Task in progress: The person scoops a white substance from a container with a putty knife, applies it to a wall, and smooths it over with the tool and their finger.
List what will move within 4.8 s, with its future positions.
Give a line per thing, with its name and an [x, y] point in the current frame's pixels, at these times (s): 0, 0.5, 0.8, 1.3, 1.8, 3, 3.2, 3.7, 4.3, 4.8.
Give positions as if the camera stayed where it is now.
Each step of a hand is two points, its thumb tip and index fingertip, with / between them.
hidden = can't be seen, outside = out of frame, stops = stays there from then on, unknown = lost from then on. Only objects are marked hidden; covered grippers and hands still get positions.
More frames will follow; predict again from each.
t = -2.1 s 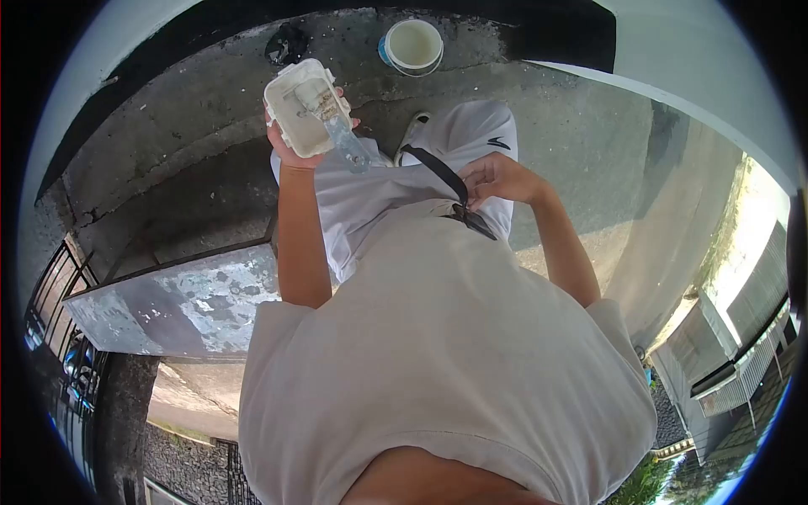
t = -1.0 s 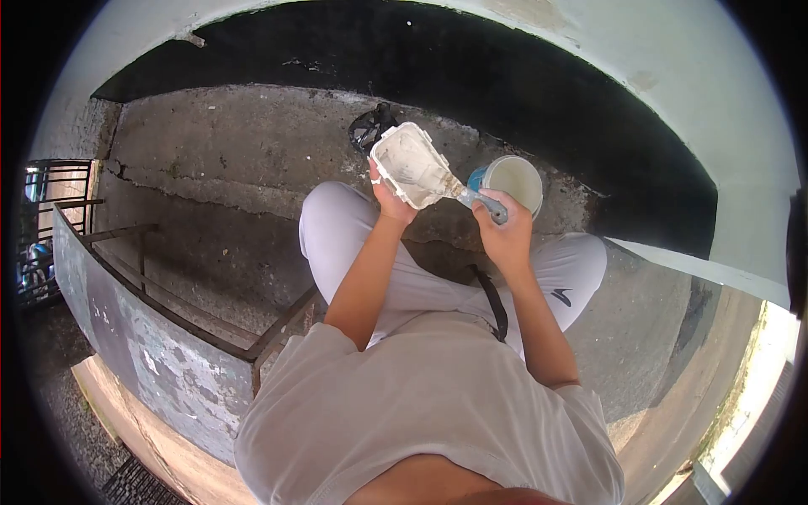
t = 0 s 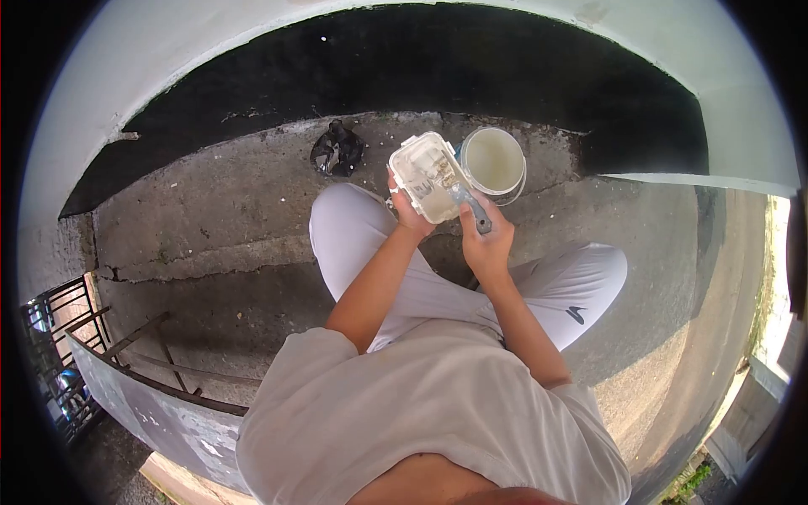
gray-handled putty knife: [460, 193] [465, 199] [459, 200] [453, 203] [457, 210] [455, 213] stops
left hand: [383, 165]/[423, 142] [384, 168]/[424, 148] [380, 172]/[420, 150] [372, 175]/[410, 149] [378, 178]/[415, 151] [385, 173]/[425, 150] [387, 174]/[426, 151] [388, 181]/[422, 157] [385, 176]/[420, 152] [376, 172]/[412, 146]
right hand: [464, 205]/[472, 192] [468, 214]/[474, 202] [465, 215]/[470, 206] [461, 220]/[464, 208] [460, 225]/[466, 211] [467, 227]/[466, 214] [464, 226]/[464, 214] [464, 229]/[466, 220] [464, 219]/[466, 206] [464, 227]/[463, 216]

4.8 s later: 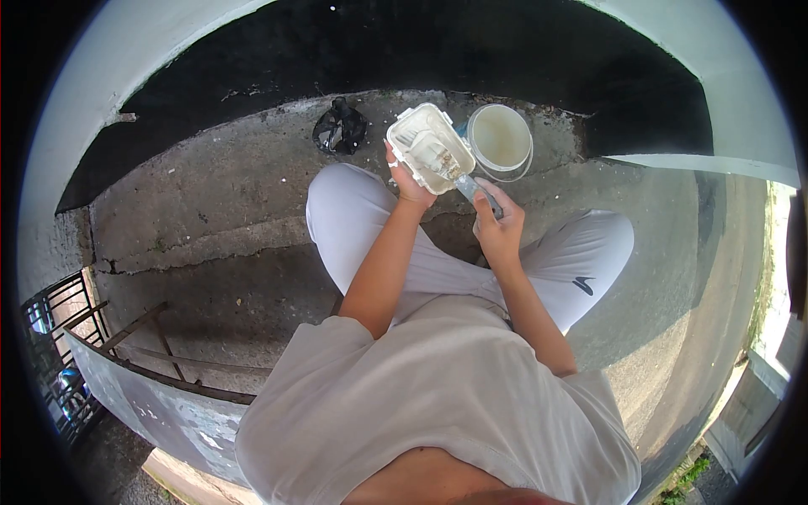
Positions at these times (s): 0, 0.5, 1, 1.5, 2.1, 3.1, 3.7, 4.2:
right hand: [477, 194]/[474, 184] [476, 190]/[475, 181] [479, 194]/[475, 185] [478, 186]/[472, 176] [467, 185]/[464, 175] [480, 194]/[479, 187] [483, 189]/[479, 183] [497, 192]/[491, 185]

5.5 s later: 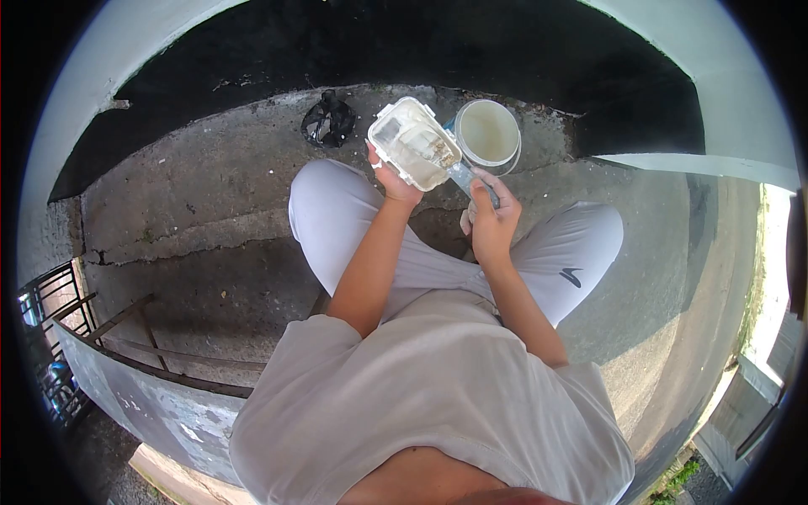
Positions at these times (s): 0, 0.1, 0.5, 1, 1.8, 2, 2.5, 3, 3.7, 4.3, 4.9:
white plastic putty container: [414, 144] [412, 144] [408, 143] [405, 138] [408, 143] [402, 144] [401, 145] [394, 150] [398, 149] [407, 148] [405, 146]
gray-handled putty knife: [458, 173] [452, 174] [449, 173] [440, 176] [444, 158] [437, 172] [434, 172] [419, 180] [423, 180] [439, 175] [444, 171]
left hand: [362, 140]/[395, 111] [360, 140]/[393, 110] [357, 141]/[389, 111] [356, 137]/[387, 105] [360, 136]/[396, 108] [354, 139]/[387, 109] [353, 142]/[387, 111] [344, 149]/[378, 118] [345, 145]/[384, 113] [355, 143]/[395, 111] [354, 144]/[388, 112]
right hand: [475, 180]/[470, 174] [472, 182]/[465, 177] [469, 183]/[462, 179] [464, 185]/[457, 179] [464, 168]/[458, 163] [455, 179]/[451, 174] [450, 177]/[447, 172] [434, 185]/[433, 180] [443, 189]/[438, 179] [456, 183]/[452, 175] [465, 173]/[458, 175]

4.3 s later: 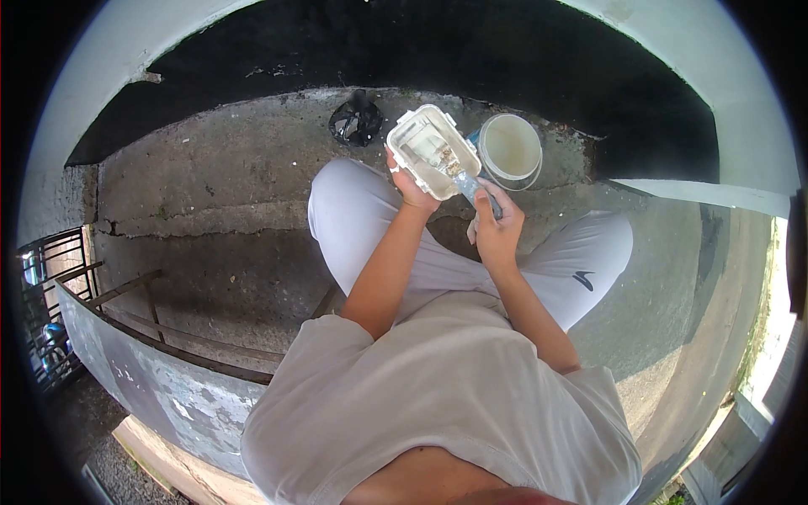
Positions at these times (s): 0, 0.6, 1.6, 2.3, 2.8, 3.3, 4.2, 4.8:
white plastic putty container: [433, 151] [431, 149] [432, 138] [447, 147] [449, 146] [446, 137] [477, 142] [488, 140]
gray-handled putty knife: [462, 181] [467, 178] [483, 177] [499, 170] [490, 187] [498, 174] [527, 180] [552, 182]
left hand: [384, 142]/[425, 115] [383, 142]/[418, 116] [388, 127]/[428, 104] [408, 124]/[446, 113] [411, 131]/[444, 113] [403, 131]/[429, 108] [439, 123]/[471, 111] [453, 127]/[482, 108]
right hand: [478, 189]/[474, 182] [487, 181]/[480, 183] [504, 185]/[495, 187] [514, 183]/[516, 172] [509, 186]/[508, 187] [523, 175]/[516, 176] [535, 197]/[537, 179] [564, 196]/[563, 180]

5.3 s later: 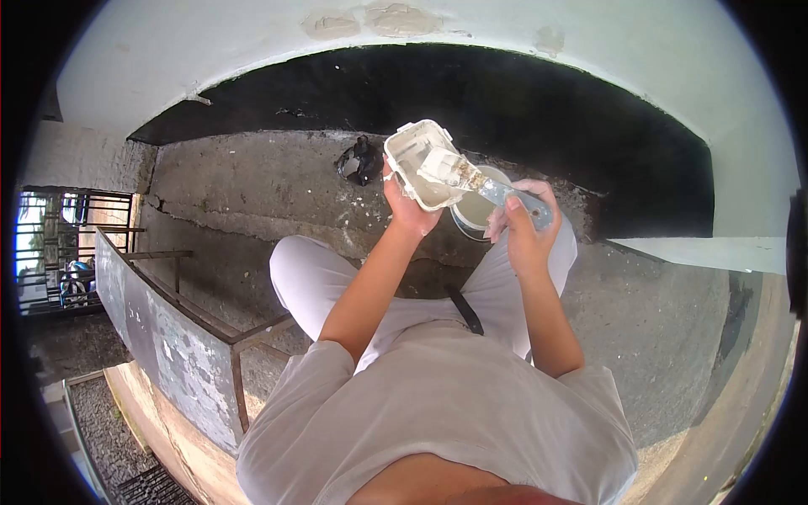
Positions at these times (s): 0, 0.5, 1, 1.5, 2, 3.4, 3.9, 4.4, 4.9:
white plastic putty container: [424, 165] [434, 114] [430, 112] [429, 125] [410, 126] [434, 125] stops
gray-handled putty knife: [487, 188] [487, 161] [498, 147] [491, 172] [509, 166] [476, 160] [490, 111] [481, 15] [487, 16]
left hand: [389, 153]/[424, 131] [386, 93]/[439, 81] [399, 91]/[438, 86] [395, 117]/[424, 99] [374, 108]/[411, 94] [396, 101]/[438, 96] [386, 108]/[423, 99] stops
right hand: [511, 197]/[513, 188] [516, 196]/[496, 170] [516, 185]/[509, 146] [517, 173]/[505, 174] [529, 185]/[533, 166] [496, 160]/[496, 157] [507, 126]/[509, 119] outside/[495, 10] outside/[501, 16]

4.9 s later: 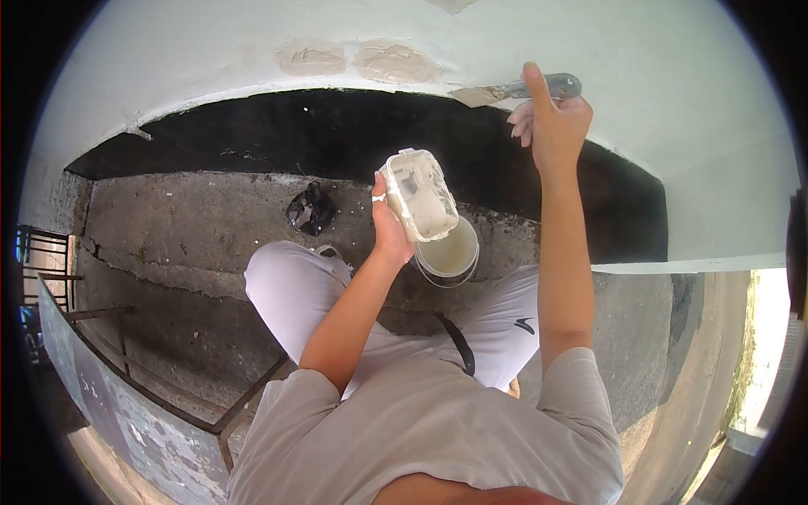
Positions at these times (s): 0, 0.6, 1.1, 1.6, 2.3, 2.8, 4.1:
gray-handled putty knife: [515, 90] [467, 51] [411, 72] [412, 70] [515, 112] [483, 118] [471, 112]
left hand: [373, 172]/[413, 159] [368, 172]/[412, 160] [368, 174]/[403, 159] [363, 178]/[392, 164] [357, 176]/[389, 161] [367, 171]/[400, 154] [370, 164]/[404, 147]
right hand: [528, 66]/[525, 89] [432, 40]/[473, 61] [370, 75]/[367, 71] [367, 87]/[362, 83] [518, 125]/[525, 120] [475, 130]/[491, 120] [455, 122]/[476, 110]

